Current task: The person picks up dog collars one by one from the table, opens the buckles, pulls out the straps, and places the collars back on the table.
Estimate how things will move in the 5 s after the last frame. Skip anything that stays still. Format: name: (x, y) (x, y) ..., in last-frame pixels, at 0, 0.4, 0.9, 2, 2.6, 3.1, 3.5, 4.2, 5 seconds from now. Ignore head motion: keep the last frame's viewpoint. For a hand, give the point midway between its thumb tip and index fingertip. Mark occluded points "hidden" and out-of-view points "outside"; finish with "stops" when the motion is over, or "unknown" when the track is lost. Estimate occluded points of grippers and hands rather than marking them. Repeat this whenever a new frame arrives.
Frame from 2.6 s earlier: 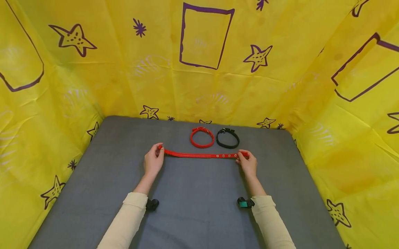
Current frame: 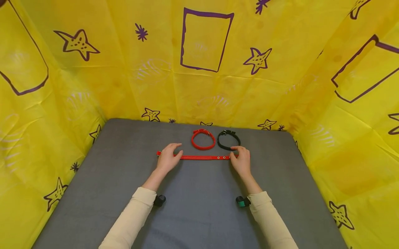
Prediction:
red dog collar: (203, 139) (203, 139) (203, 139) (203, 139) (203, 139) (203, 141) (203, 142) (203, 145) (201, 150)
left hand: (179, 148) (187, 146) (191, 143) (193, 142) (189, 140) (189, 142) (190, 143) (189, 147) (188, 153)
right hand: (230, 152) (220, 149) (215, 144) (211, 144) (212, 143) (212, 144) (212, 145) (211, 150) (210, 154)

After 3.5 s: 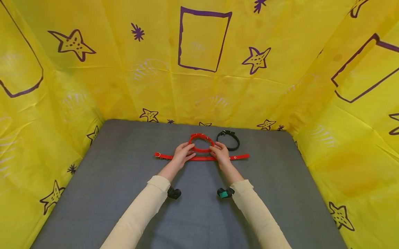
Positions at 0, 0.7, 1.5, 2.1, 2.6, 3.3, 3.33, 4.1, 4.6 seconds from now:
red dog collar: (201, 143) (201, 146) (200, 152) (199, 155) (199, 157) (198, 158) (198, 158) (198, 161) (198, 162)
left hand: (189, 144) (188, 148) (187, 154) (185, 158) stops
right hand: (210, 145) (210, 151) (209, 155) (208, 159) stops

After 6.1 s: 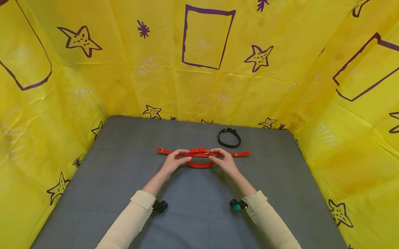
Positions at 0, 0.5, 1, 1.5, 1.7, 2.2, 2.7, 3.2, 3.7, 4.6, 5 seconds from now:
left hand: (187, 156) (190, 154) (190, 155) (191, 156) (192, 156) (194, 156) stops

